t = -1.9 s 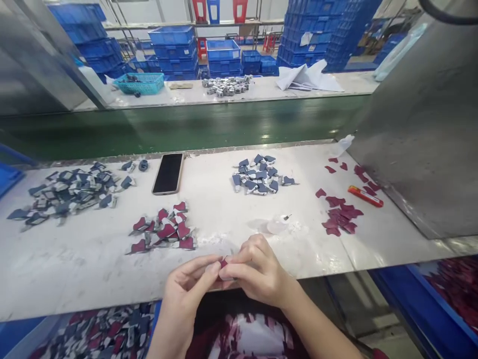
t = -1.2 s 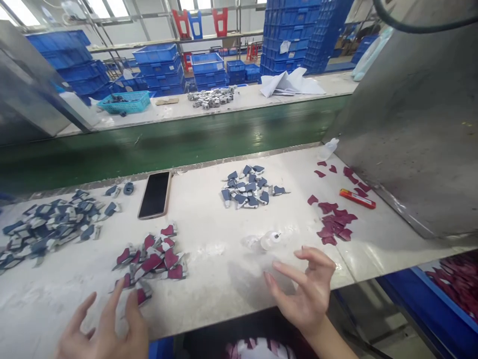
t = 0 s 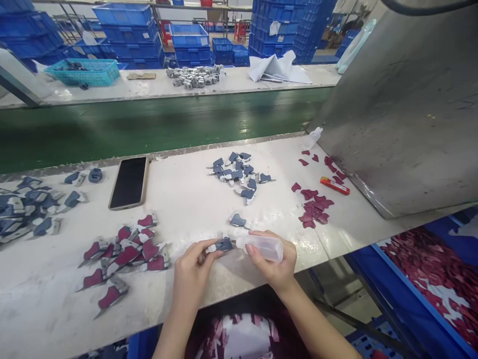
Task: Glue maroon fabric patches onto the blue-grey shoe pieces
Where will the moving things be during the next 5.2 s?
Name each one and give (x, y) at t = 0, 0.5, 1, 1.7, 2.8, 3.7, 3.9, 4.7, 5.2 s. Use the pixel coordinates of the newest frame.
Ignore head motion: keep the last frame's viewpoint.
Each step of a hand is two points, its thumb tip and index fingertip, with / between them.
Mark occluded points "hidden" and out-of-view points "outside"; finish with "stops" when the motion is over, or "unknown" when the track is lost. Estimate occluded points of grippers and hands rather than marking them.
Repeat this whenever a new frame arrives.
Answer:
translucent glue bottle: (263, 246) (259, 246) (262, 248) (263, 247) (254, 248) (253, 252) (258, 251) (264, 220) (258, 230)
blue-grey shoe piece: (223, 244) (224, 245) (224, 244) (224, 243) (225, 244) (224, 244) (226, 244) (213, 244) (213, 244)
left hand: (219, 249)/(218, 242) (219, 249)/(218, 242) (219, 248)/(218, 243) (219, 250)/(218, 244) (217, 251)/(219, 245) (216, 251)/(218, 244) (219, 251)/(218, 243) (212, 234)/(207, 214) (239, 124)/(232, 119)
right hand: (246, 245)/(248, 236) (246, 243)/(246, 235) (249, 243)/(247, 238) (250, 243)/(249, 237) (239, 246)/(240, 239) (241, 249)/(239, 246) (246, 246)/(244, 246) (260, 224)/(270, 213) (276, 227)/(282, 195)

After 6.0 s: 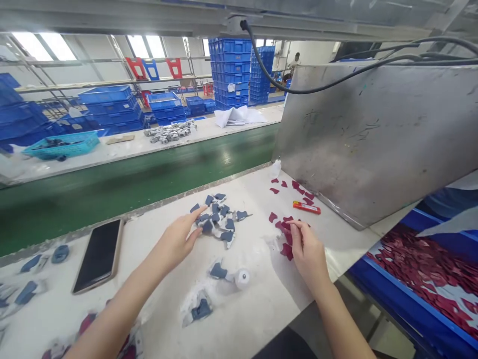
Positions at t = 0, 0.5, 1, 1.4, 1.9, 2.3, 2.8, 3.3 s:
blue-grey shoe piece: (200, 310) (202, 300) (194, 324) (196, 322) (197, 324) (200, 339) (203, 342) (204, 328)
blue-grey shoe piece: (207, 204) (193, 266) stops
maroon fabric patch: (287, 225) (259, 297) (204, 320) (204, 318) (208, 313) (209, 331) (210, 341) (207, 331)
left hand: (202, 228)/(206, 211) (195, 317)/(195, 305) outside/(171, 335) outside/(176, 340) outside/(174, 342) outside outside outside/(184, 348)
right hand: (293, 226)/(285, 225) (256, 309)/(259, 312) (191, 346)/(194, 346) (191, 341)/(194, 341) (195, 342)/(195, 339) (194, 357)/(187, 352) (194, 355)/(184, 348) (188, 345)/(190, 334)

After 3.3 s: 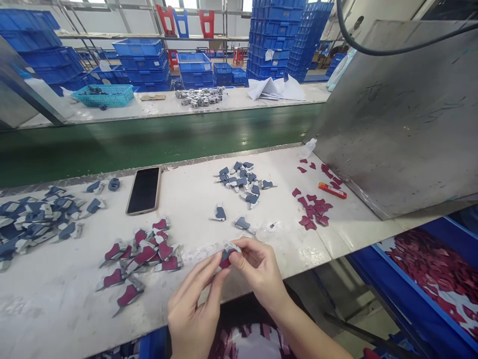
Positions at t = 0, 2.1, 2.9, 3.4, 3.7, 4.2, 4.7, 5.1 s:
translucent glue bottle: (265, 231) (265, 231) (261, 228) (280, 242) (274, 254) (258, 251) (260, 248) (264, 248)
blue-grey shoe piece: (227, 256) hidden (113, 240) stops
blue-grey shoe piece: hidden hidden (244, 194) (226, 245) (227, 252) stops
maroon fabric patch: (226, 261) hidden (113, 240) stops
left hand: (222, 269)/(220, 257) (182, 203)/(175, 194) (250, 194)/(250, 190) (220, 239)/(224, 240) (224, 257)/(228, 246) stops
right hand: (228, 252)/(225, 249) (264, 238)/(254, 228) (263, 240)/(250, 230) (264, 246)/(269, 231) (256, 254)/(258, 238) (244, 250)/(244, 242) (246, 245)/(246, 239) (250, 246)/(249, 241)

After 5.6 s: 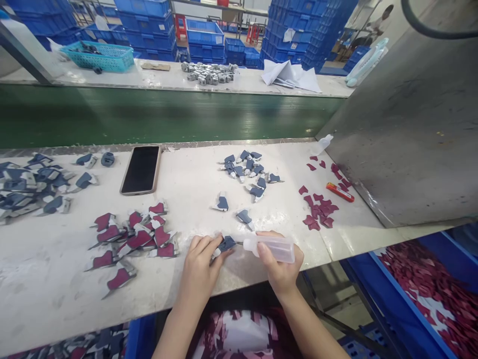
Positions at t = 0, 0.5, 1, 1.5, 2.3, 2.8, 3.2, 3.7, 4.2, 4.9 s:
translucent glue bottle: (272, 248) (256, 248) (261, 251) (271, 250) (269, 216) stops
blue-grey shoe piece: (226, 243) (225, 243) (226, 243) (226, 243) (222, 240) (228, 241) (240, 246) (238, 247) (236, 255) (238, 258)
maroon fabric patch: hidden hidden hidden hidden (317, 218) (314, 216) (245, 253) (242, 246) (241, 259) (243, 264)
left hand: (227, 250)/(227, 237) (227, 248)/(228, 237) (224, 248)/(226, 236) (226, 248)/(227, 238) (221, 249)/(219, 240) (231, 245)/(220, 237) (236, 256)/(230, 241) (238, 258)/(230, 246) (244, 261)/(232, 244) (242, 262)/(233, 249)
right hand: (257, 244)/(257, 238) (243, 244)/(243, 240) (248, 245)/(245, 243) (258, 243)/(256, 239) (301, 215)/(306, 205) (312, 216)/(312, 218) (251, 254)/(248, 248) (246, 252)/(244, 254) (249, 253)/(239, 244) (247, 260)/(243, 247)

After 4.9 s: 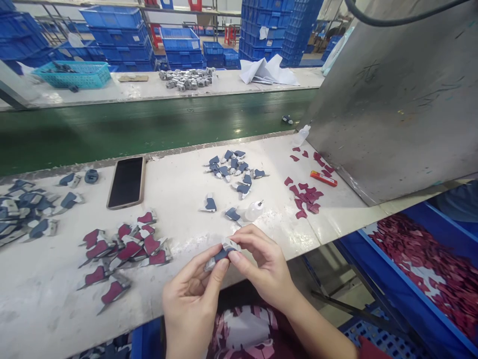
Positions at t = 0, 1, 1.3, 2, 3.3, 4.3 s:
translucent glue bottle: (254, 210) (254, 210) (254, 210) (254, 210) (254, 210) (284, 230)
blue-grey shoe piece: (223, 254) (223, 244) (215, 248) (216, 273) hidden hidden
blue-grey shoe piece: (287, 120) (287, 120) (287, 120) (287, 120) (287, 120) (215, 119)
maroon fabric patch: (227, 259) (220, 249) (218, 246) (216, 269) hidden hidden
left hand: (227, 258)/(218, 247) (223, 261)/(220, 246) (218, 260)/(213, 243) (219, 267)/(224, 262) (77, 238)/(78, 234) (214, 134)/(210, 128)
right hand: (231, 255)/(226, 244) (223, 245)/(222, 238) (217, 250)/(215, 238) (234, 268)/(215, 275) (248, 229)/(244, 227) (272, 234)/(285, 223)

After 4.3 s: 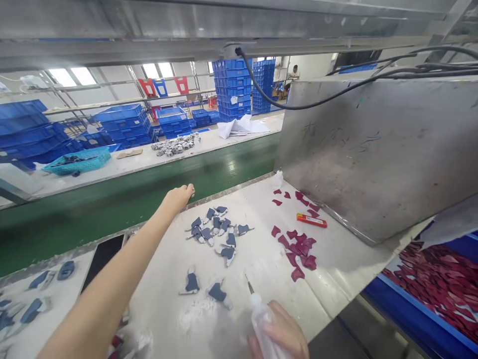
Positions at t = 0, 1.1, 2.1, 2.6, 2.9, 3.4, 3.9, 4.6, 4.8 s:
translucent glue bottle: (267, 329) (237, 345) (238, 341) (243, 347) (248, 348) (238, 353) (232, 353) (249, 348) (254, 339)
blue-grey shoe piece: (191, 190) (201, 344) stops
left hand: (197, 197)/(194, 192) (196, 354)/(195, 347) (196, 354)/(193, 350) (197, 353)/(193, 351) (198, 353)/(194, 352) (195, 354)/(196, 352) (192, 357)/(195, 353) (198, 353)/(195, 353) (197, 353)/(195, 352)
right hand: (260, 331)/(266, 320) (223, 341)/(224, 334) (223, 339)/(224, 332) (228, 340)/(227, 334) (233, 343)/(230, 342) (222, 355)/(222, 344) (215, 353)/(214, 346) (232, 345)/(229, 352) (237, 339)/(236, 338)

